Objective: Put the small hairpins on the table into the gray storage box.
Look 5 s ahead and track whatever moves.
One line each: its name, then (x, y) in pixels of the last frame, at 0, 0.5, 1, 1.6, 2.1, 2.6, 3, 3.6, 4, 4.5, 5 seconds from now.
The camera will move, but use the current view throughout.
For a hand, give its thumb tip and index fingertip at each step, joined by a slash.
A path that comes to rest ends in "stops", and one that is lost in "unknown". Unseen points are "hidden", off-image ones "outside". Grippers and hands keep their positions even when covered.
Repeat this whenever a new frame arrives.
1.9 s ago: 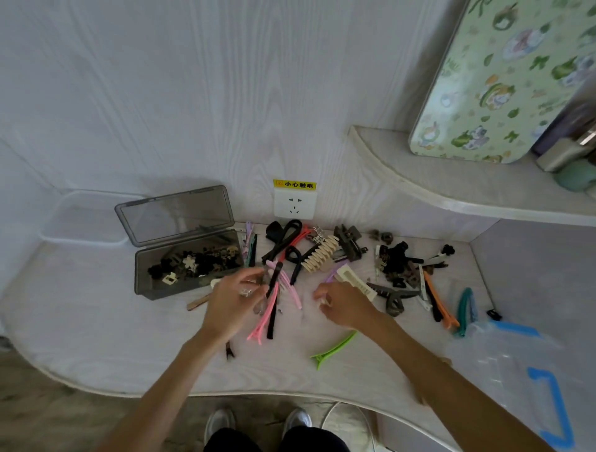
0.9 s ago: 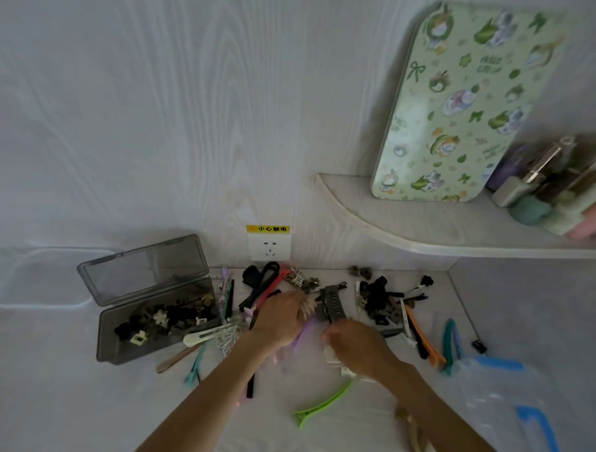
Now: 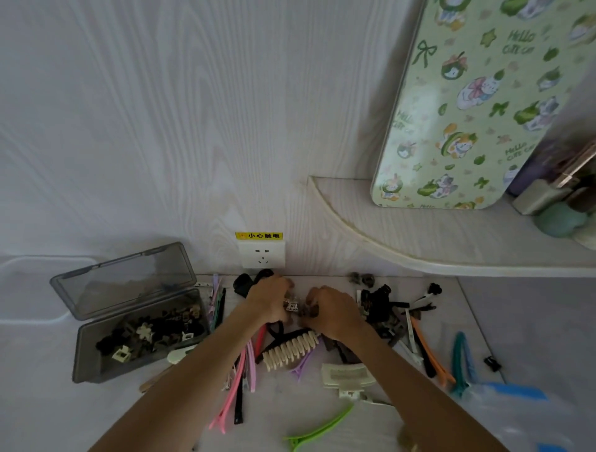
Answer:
left hand: (289, 320)/(291, 284) (288, 307)/(287, 291) (283, 303)/(282, 295) (154, 329)/(151, 321) (136, 322)/(127, 313) (240, 290)/(249, 284) (338, 319)/(343, 315) (356, 309)/(350, 300) (340, 298)/(341, 295) (305, 308)/(306, 302) (153, 330)/(154, 318)
right hand: (302, 315)/(310, 304) (315, 310)/(320, 306) (347, 297)/(346, 303) (229, 295)/(222, 305) (160, 297)/(165, 294) (319, 298)/(306, 296) (379, 334)/(384, 301) (370, 322)/(380, 310) (369, 323)/(377, 314) (380, 318)/(381, 313) (193, 321)/(191, 318)

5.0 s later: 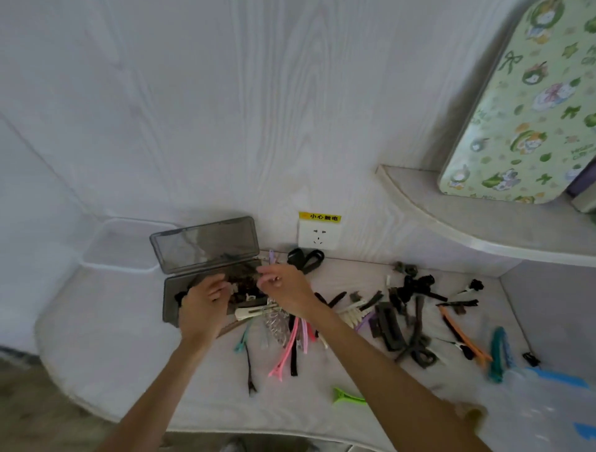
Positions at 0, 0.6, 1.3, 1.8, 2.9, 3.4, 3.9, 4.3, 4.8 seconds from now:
small brown claw clips: (405, 268) (405, 268) (405, 268) (405, 268) (405, 268) (405, 268) (405, 268) (395, 270) (365, 259)
small black claw clip: hidden hidden hidden hidden (350, 290) (354, 289) (358, 289) (358, 282) (287, 271)
left hand: (226, 288)/(227, 279) (378, 318)/(389, 299) (363, 293)/(364, 283) (382, 276)/(382, 274) (246, 268)/(242, 261) (253, 266)/(259, 259) (360, 287)/(366, 279) (361, 284)/(366, 276) (297, 274)/(298, 262)
right hand: (262, 283)/(258, 282) (426, 317)/(422, 307) (428, 297)/(417, 303) (386, 300)/(395, 293) (272, 270)/(276, 260) (328, 273)/(314, 258) (419, 269)/(423, 261) (392, 291)/(403, 274) (354, 259)/(357, 254)

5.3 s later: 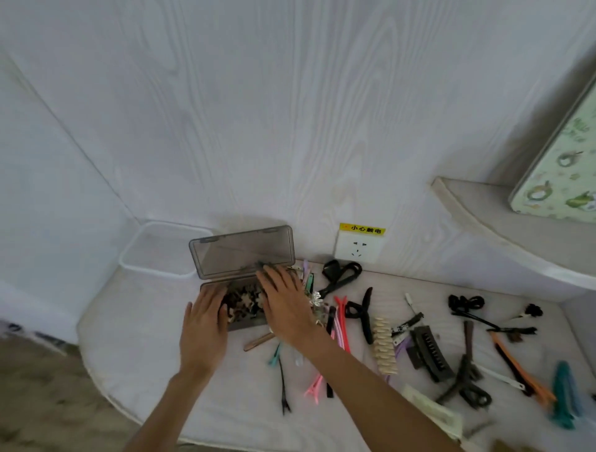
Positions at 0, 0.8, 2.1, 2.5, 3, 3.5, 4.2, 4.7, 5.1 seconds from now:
dark rectangular claw clip: (431, 353) (431, 353) (431, 353) (431, 353) (431, 353) (431, 353) (391, 298) stops
small black looped claw clips: (466, 303) (466, 303) (444, 292) (276, 290) hidden hidden hidden hidden hidden
small black flower clip: (534, 310) (534, 310) (534, 310) (534, 310) (534, 310) (529, 312) (496, 329) (469, 342) (463, 342)
left hand: (222, 305)/(224, 291) (463, 297)/(476, 279) (453, 300)/(446, 289) (285, 295)/(277, 282) (302, 300)/(314, 288) (436, 362)/(436, 359) (454, 353)/(453, 348) (397, 323)/(413, 316) (306, 310)/(315, 299)
right hand: (265, 300)/(260, 280) (533, 339)/(530, 321) (517, 336)/(517, 329) (331, 298)/(332, 291) (382, 302)/(369, 286) (536, 330)/(526, 297) (472, 375)/(475, 371) (465, 346)/(460, 340) (453, 354)/(454, 345)

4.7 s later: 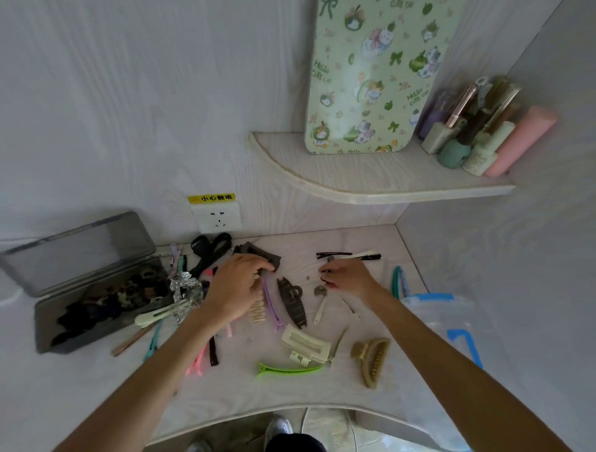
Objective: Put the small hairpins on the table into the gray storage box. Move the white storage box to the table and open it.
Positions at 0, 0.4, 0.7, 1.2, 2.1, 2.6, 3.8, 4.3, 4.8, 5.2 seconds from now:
gray storage box with hinged lid: (93, 287) (93, 287) (93, 287) (93, 287) (105, 293) outside outside stops
translucent white storage box: outside outside outside outside outside outside (17, 347) (38, 353) outside (29, 343)
small black flower clip: (326, 272) (323, 274) (306, 258) (112, 281) hidden hidden hidden hidden hidden hidden
left hand: (260, 276)/(274, 265) (165, 292)/(176, 278) (147, 300)/(157, 283) outside outside outside (13, 374)/outside outside (14, 412)/outside (20, 358)/(20, 323)
right hand: (322, 276)/(320, 273) (316, 286)/(319, 278) (296, 265)/(296, 264) (104, 284)/(101, 274) (159, 288)/(153, 279) (41, 311)/(40, 301) (65, 330)/(80, 350) (70, 313)/(85, 329) (126, 321)/(129, 329) (108, 351)/(103, 341)

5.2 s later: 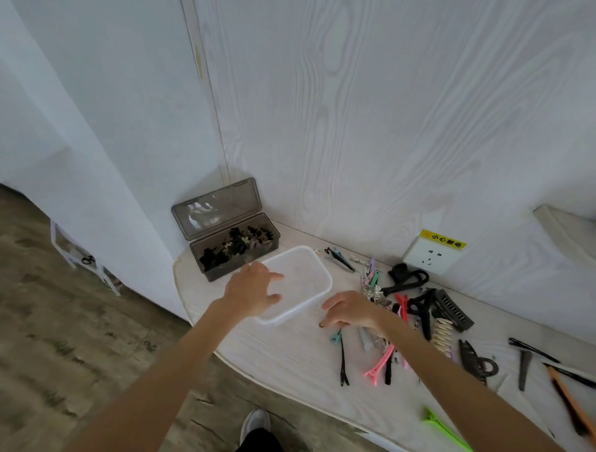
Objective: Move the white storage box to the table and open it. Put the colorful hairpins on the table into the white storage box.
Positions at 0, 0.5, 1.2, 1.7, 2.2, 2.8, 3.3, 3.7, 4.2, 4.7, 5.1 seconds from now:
translucent white storage box: (287, 284) (286, 285) (286, 289) (277, 275) (266, 271) (309, 247) (318, 252) (314, 250) (312, 251) (328, 251) (328, 252)
small lavender hair clip: (372, 268) (372, 268) (372, 268) (372, 268) (372, 268) (372, 268) (373, 267) (374, 265) (382, 270) (391, 276) (399, 280)
slim dark hair clip: (341, 259) (341, 259) (341, 259) (341, 259) (357, 270) (379, 284) (322, 270) (311, 287) stops
small light blue hair clip: (337, 254) (337, 254) (337, 254) hidden hidden (378, 288) (350, 283) (329, 280) stops
left hand: (282, 292)/(283, 267) (283, 320)/(282, 275) (270, 323)/(270, 284) (232, 243)/(229, 253) (227, 229)/(226, 235) (286, 195)/(285, 198) (296, 197)/(293, 199) (289, 197)/(287, 198) (286, 196)/(286, 200) (308, 196)/(300, 189) (311, 210)/(296, 188)
right hand: (325, 320)/(319, 309) (301, 298)/(297, 317) (310, 309)/(304, 303) (340, 252)/(339, 249) (321, 258)/(314, 255) (389, 264)/(382, 256) (337, 253)/(332, 245) (375, 260)/(370, 257) (358, 281)/(353, 280) (382, 275)/(376, 273) (404, 260)/(402, 254)

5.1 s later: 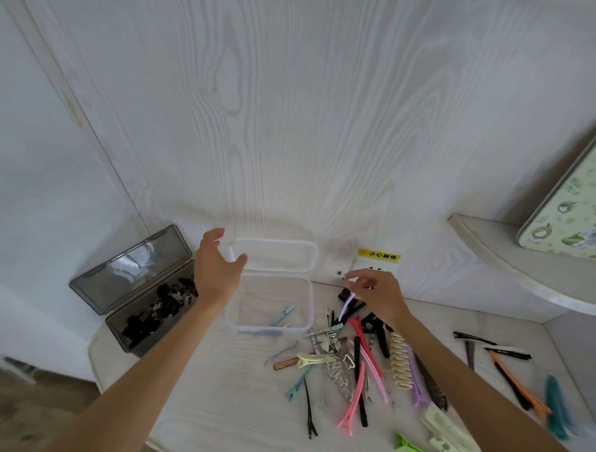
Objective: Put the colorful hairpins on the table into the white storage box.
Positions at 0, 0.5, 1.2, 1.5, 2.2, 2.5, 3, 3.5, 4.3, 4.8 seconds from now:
cream hair clip: (315, 359) (315, 359) (315, 359) (315, 359) (322, 332) (283, 289) (266, 300) stops
brown hair clip: (286, 363) (286, 363) (286, 363) (286, 363) (294, 365) (245, 331) (256, 338) (265, 344) hidden hidden
small teal hair clip: (298, 385) (298, 385) (298, 385) (298, 385) (298, 385) (298, 385) (298, 385) (297, 375) (286, 326) (271, 324)
thin black hair clip: (309, 413) (309, 413) (309, 413) (309, 413) (309, 413) (309, 413) (309, 413) (272, 410) (241, 313) (256, 340)
small lavender hair clip: (347, 304) (290, 291) (248, 304) stops
left hand: (244, 252)/(222, 230) (282, 293)/(292, 294) (242, 299)/(243, 290) (282, 360)/(284, 343) (282, 369)/(283, 365) (227, 351)/(225, 339) (277, 362)/(272, 336) (307, 423)/(299, 359) (232, 314)/(235, 307) (237, 314)/(230, 309)
right hand: (348, 284)/(345, 279) (311, 279)/(312, 275) (286, 299)/(282, 293) (314, 362)/(305, 355) (318, 354)/(312, 344) (287, 312)/(278, 296) (322, 384)/(300, 376) (302, 376)/(300, 366) (307, 336)/(306, 323) (312, 313)/(308, 302)

